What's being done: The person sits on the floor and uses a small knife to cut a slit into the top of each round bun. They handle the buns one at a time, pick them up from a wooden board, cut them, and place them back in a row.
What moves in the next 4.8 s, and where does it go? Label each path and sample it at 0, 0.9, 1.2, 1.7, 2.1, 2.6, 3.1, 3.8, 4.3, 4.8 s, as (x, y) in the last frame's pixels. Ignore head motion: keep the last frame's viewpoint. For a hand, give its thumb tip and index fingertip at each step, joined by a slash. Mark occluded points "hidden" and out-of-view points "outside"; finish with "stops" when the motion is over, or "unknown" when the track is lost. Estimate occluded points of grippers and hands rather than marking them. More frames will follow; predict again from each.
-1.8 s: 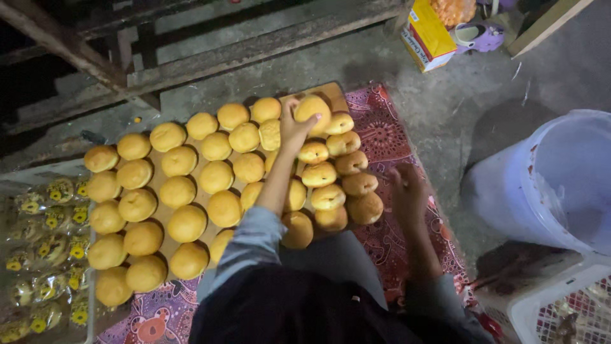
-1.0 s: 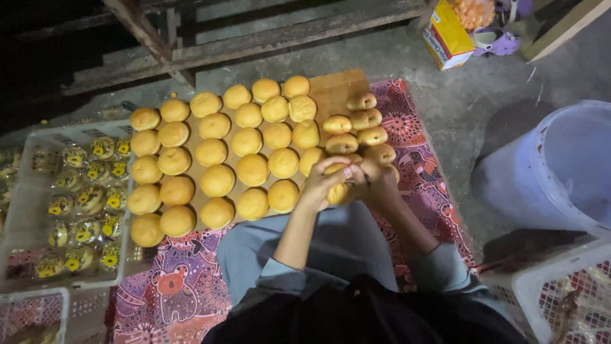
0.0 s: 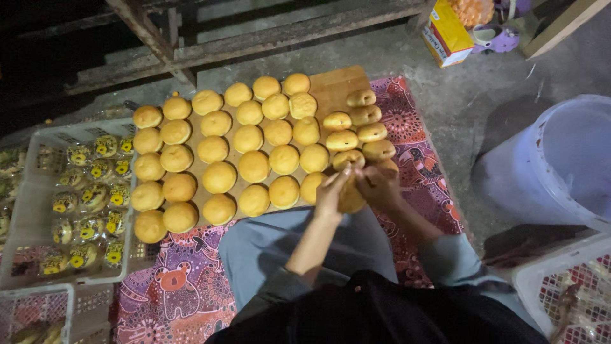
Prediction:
small knife: hidden (429, 166) (439, 163) hidden hidden hidden (417, 208) (348, 236) (354, 232) (359, 227)
wooden board: (260, 151) (260, 151) (260, 151) (260, 151) (254, 143) (283, 157) stops
round golden bun: (349, 193) (339, 91) (348, 110) stops
round golden bun: (313, 187) (313, 187) (313, 187) (313, 187) (313, 187) (313, 187) (357, 194) (317, 230) (330, 244) (340, 237)
left hand: (348, 172)/(350, 168) (338, 106)/(346, 97) (310, 115)/(312, 97) (173, 241)/(172, 241) (195, 208)/(189, 210) (235, 234)/(232, 238) (365, 202)/(347, 182) (310, 220)/(317, 200) (328, 223)/(330, 209) (336, 217)/(337, 210)
right hand: (357, 170)/(365, 180) (455, 152)/(452, 167) (437, 175)/(435, 172) (373, 183)/(371, 183) (369, 172)/(370, 173) (399, 186)/(396, 185) (424, 214)/(422, 215) (354, 231)/(360, 235) (345, 219)/(352, 227) (345, 214)/(354, 223)

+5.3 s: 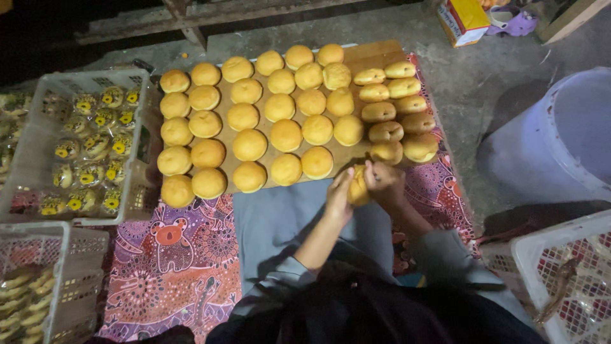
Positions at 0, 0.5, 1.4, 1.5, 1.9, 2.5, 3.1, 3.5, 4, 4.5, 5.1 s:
small knife: (403, 182) (452, 172) (383, 158) (374, 157) (377, 165) (380, 176) (427, 176) (464, 175) (466, 211) (388, 164) (364, 180)
round golden bun: (358, 185) (361, 159) stops
round golden bun: (348, 130) (348, 130) (343, 141) (341, 151) (346, 178) (356, 187) (365, 184) (361, 138) stops
round golden bun: (341, 102) (341, 102) (341, 102) (341, 102) (341, 102) (341, 102) (341, 102) (341, 102) (345, 104) (343, 121) (331, 174)
left hand: (356, 174)/(355, 164) (352, 175)/(370, 153) (330, 131)/(339, 122) (326, 138)/(338, 132) (354, 168)/(355, 156) (353, 171)/(358, 169) (370, 203)/(364, 171) (357, 146)/(368, 130) (345, 106)/(332, 94) (335, 121)/(336, 108) (333, 172)/(333, 151)
right hand: (365, 163)/(371, 175) (468, 155)/(465, 165) (390, 161)/(391, 156) (379, 160)/(383, 156) (362, 174)/(370, 180) (368, 167)/(371, 180) (375, 169)/(384, 179) (481, 162)/(476, 175) (484, 205)/(473, 214) (398, 172)/(399, 167) (371, 173)/(379, 180)

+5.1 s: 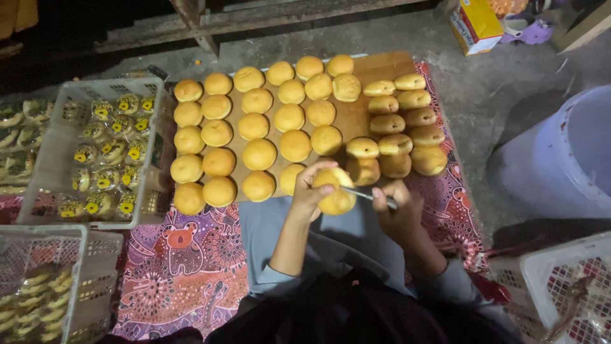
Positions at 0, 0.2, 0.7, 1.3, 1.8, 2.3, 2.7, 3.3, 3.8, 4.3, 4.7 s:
small knife: (368, 197) (371, 198) (378, 201) hidden hidden (458, 184) (492, 229) (475, 220) (467, 214) (399, 175) (361, 169)
round golden bun: (334, 190) (346, 208) (351, 197) (361, 197) (364, 189) (359, 136) (367, 132) (364, 129) stops
wrinkled golden bun: (347, 87) (347, 87) (347, 87) (347, 87) (347, 87) (347, 87) (347, 87) (347, 87) (350, 87) (356, 106) (334, 154)
left hand: (336, 189)/(337, 166) (357, 207)/(360, 184) (356, 183)/(358, 171) (359, 180)/(360, 171) (371, 183)/(365, 168) (352, 150)/(368, 129) (349, 143)/(368, 123) (345, 145)/(364, 121) (351, 90)/(345, 82) (357, 107)/(345, 90) (322, 148)/(320, 136)
right hand: (374, 190)/(382, 197) (363, 197)/(375, 206) (374, 185)/(378, 196) (374, 175)/(378, 189) (379, 164)/(383, 177) (485, 171)/(477, 184) (518, 216)/(506, 230) (500, 211)/(491, 225) (487, 206)/(482, 216) (407, 183)/(410, 177) (366, 173)/(373, 173)

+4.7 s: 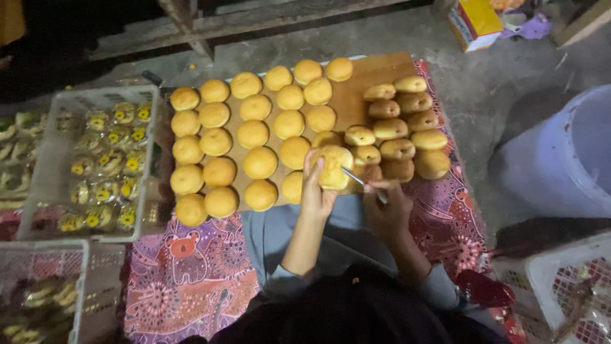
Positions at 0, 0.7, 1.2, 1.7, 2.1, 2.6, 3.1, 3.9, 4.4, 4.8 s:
small knife: (361, 183) (374, 205) (359, 207) (364, 196) (368, 197) (394, 208) (429, 200) (373, 156) (362, 145) hidden
wrinkled golden bun: (333, 167) (327, 188) (341, 195) (342, 191) (350, 190) (336, 184) (357, 117) stops
left hand: (321, 161)/(318, 148) (307, 172)/(326, 160) (330, 182)/(338, 165) (324, 179)/(332, 165) (332, 181)/(340, 165) (316, 168)/(334, 163) (352, 104)/(353, 109) (354, 126)/(352, 113) (353, 139)/(347, 116) (353, 134)/(348, 120)
right hand: (365, 186)/(373, 186) (378, 207)/(391, 203) (363, 221)/(365, 208) (371, 208)/(371, 198) (369, 201)/(372, 193) (404, 214)/(409, 206) (446, 204)/(452, 202) (375, 161)/(379, 158) (365, 150)/(369, 146) (362, 146)/(364, 142)

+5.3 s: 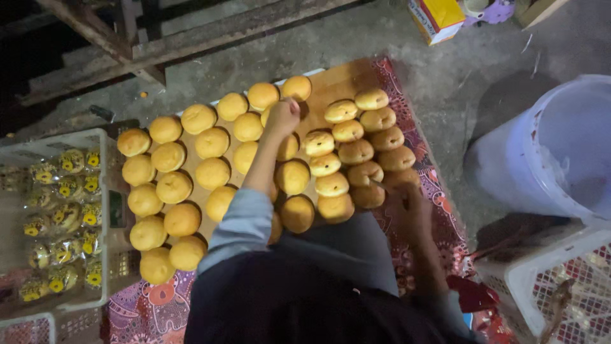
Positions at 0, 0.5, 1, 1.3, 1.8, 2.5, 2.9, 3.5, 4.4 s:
small knife: hidden hidden (342, 194) (333, 224) hidden hidden hidden (403, 196) (365, 222)
round golden bun: (296, 88) (311, 87) (307, 189) (292, 251) (310, 292) (321, 281) (323, 266) (304, 156) (311, 142)
left hand: (295, 110)/(294, 110) (317, 96)/(301, 83) (298, 175)/(304, 164) (288, 219)/(295, 200) (328, 243)/(332, 230) (324, 230)/(331, 225) (325, 220)/(330, 215) (310, 157)/(314, 129) (154, 224)/(144, 227)
right hand: (391, 194)/(397, 185) (399, 216)/(410, 215) (360, 200)/(357, 196) (343, 224)/(349, 223) (339, 235)/(343, 239) (332, 229)/(344, 239) (333, 221)/(344, 231) (420, 184)/(422, 192) (374, 214)/(369, 217)

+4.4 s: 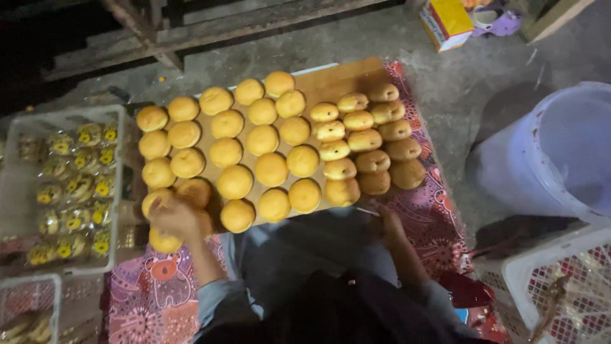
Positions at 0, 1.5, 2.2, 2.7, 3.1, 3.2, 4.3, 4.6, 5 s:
small knife: (369, 212) (369, 215) (335, 225) (339, 232) hidden hidden hidden (408, 210) (454, 214)
round golden bun: (305, 195) (321, 180) (306, 214) (322, 231) (330, 227) (328, 226) (334, 211) (330, 185) (334, 178)
left hand: (170, 196)/(160, 199) (329, 181)/(311, 163) (289, 198)/(297, 186) (317, 211)/(324, 203) (322, 209)/(324, 200) (322, 207)/(325, 199) (340, 228)/(337, 191) (329, 197)/(338, 166) (333, 181)/(342, 159)
right hand: (379, 206)/(374, 208) (384, 211)/(376, 214) (346, 228)/(349, 227) (341, 221)/(346, 226) (342, 209)/(351, 222) (341, 212)/(348, 224) (361, 194)/(365, 196) (425, 196)/(429, 211) (452, 218)/(455, 229)

